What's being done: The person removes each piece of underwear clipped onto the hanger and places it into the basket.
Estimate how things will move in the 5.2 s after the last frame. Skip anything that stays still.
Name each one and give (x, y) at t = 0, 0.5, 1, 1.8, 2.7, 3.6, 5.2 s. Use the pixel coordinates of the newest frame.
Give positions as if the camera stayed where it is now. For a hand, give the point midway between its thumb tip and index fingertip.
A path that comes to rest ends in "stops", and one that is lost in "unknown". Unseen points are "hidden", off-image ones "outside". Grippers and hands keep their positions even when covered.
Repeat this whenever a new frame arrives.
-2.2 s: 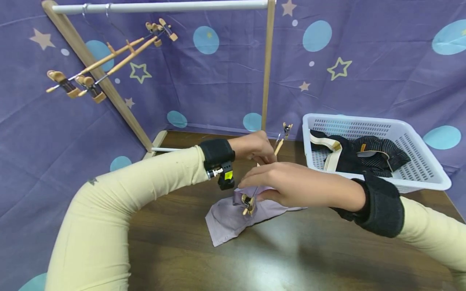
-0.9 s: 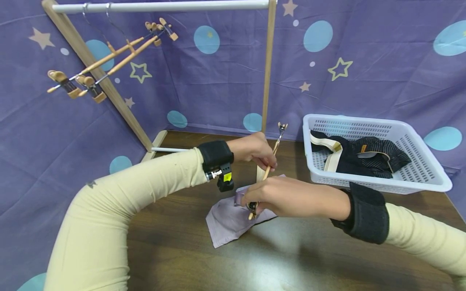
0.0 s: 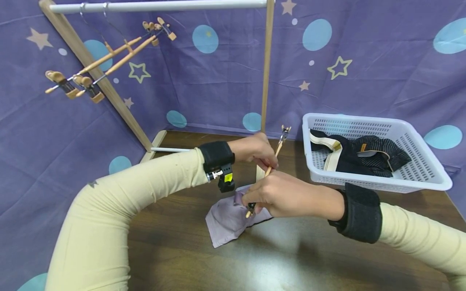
wooden clip hanger: (269, 170) (268, 170) (268, 168) (269, 165) (268, 165) (266, 164) (251, 168)
lilac underwear: (239, 215) (239, 215) (239, 215) (239, 215) (239, 215) (239, 215) (249, 213)
left hand: (271, 167) (271, 166) (272, 162) (273, 159) (272, 160) (271, 157) (257, 159)
right hand: (250, 206) (249, 202) (250, 198) (250, 192) (242, 196) (236, 197) (251, 203)

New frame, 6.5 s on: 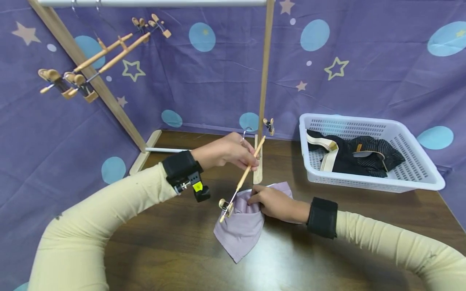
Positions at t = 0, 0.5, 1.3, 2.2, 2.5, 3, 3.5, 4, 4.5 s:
wooden clip hanger: (247, 171) (247, 171) (248, 172) (247, 174) (246, 175) (246, 175) (243, 175) (240, 176) (232, 179)
lilac underwear: (247, 217) (259, 206) (326, 149) (374, 134) (373, 145) (366, 159) (368, 169) (368, 169) (362, 170)
left hand: (253, 163) (253, 164) (255, 164) (254, 166) (253, 167) (252, 167) (251, 168) (246, 168) (238, 170)
right hand: (249, 204) (258, 184) (327, 123) (387, 108) (380, 121) (368, 144) (361, 164) (357, 165) (353, 145)

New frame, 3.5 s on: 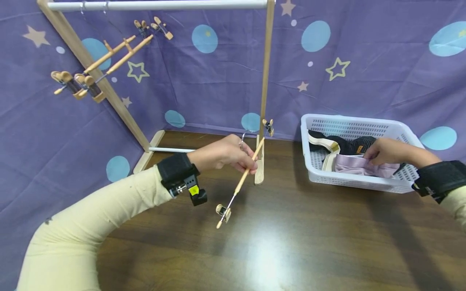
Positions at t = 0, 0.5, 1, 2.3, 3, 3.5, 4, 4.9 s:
wooden clip hanger: (245, 174) (241, 174) (233, 177) (224, 160) (221, 153) (221, 145) (218, 138) hidden
lilac underwear: (364, 167) (364, 167) (354, 165) stops
left hand: (252, 167) (247, 166) (240, 169) (228, 148) (224, 140) (224, 133) (221, 127) unknown
right hand: (362, 164) (358, 165) (353, 145) (264, 47) (253, 63) (253, 65) stops

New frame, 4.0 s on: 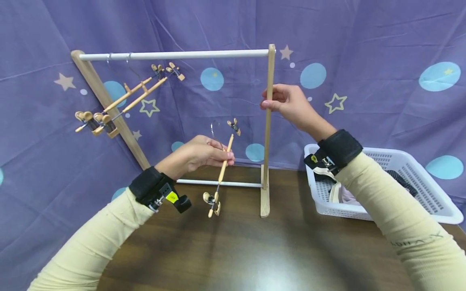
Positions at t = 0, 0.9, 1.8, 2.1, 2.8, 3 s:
wooden clip hanger: (224, 167) hidden (202, 130) (197, 120) stops

